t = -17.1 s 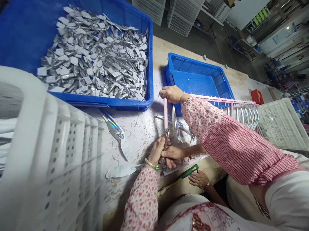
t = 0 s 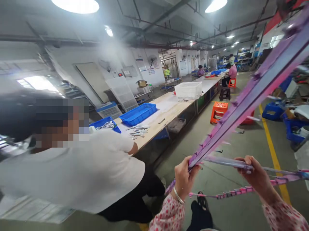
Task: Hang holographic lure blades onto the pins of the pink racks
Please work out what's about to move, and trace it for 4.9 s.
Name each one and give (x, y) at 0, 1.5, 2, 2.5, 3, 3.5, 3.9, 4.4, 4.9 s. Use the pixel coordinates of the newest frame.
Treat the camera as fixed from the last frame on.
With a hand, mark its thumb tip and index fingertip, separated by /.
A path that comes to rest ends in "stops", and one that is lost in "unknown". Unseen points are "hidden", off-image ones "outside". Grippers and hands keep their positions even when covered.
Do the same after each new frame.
empty pink pin rack: (225, 162) (164, 85) (156, 96) (153, 96) (150, 90) (148, 99) (147, 100) (148, 101) (150, 101)
left hand: (198, 165)/(196, 160) (160, 84)/(159, 80) (153, 91)/(151, 90) (147, 95)/(142, 93) (151, 100)/(148, 101) (151, 104)/(152, 106) stops
right hand: (249, 159)/(248, 166) (166, 98)/(165, 97) (157, 106)/(156, 106) (159, 86)/(158, 88) (153, 88)/(153, 89) (152, 91)/(154, 93) (151, 92)/(153, 94) (152, 95)/(154, 95) (151, 97)/(152, 97)

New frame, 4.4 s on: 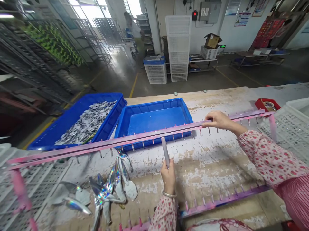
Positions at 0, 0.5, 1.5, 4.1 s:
empty pink pin rack: (167, 157) (173, 161) (167, 157) (183, 156)
left hand: (172, 160)/(172, 166) (177, 160)/(178, 166) (172, 155)/(172, 161) (206, 184)/(200, 183)
right hand: (202, 124)/(207, 123) (192, 133)/(198, 129) (195, 133)/(195, 128) (279, 175)/(277, 172)

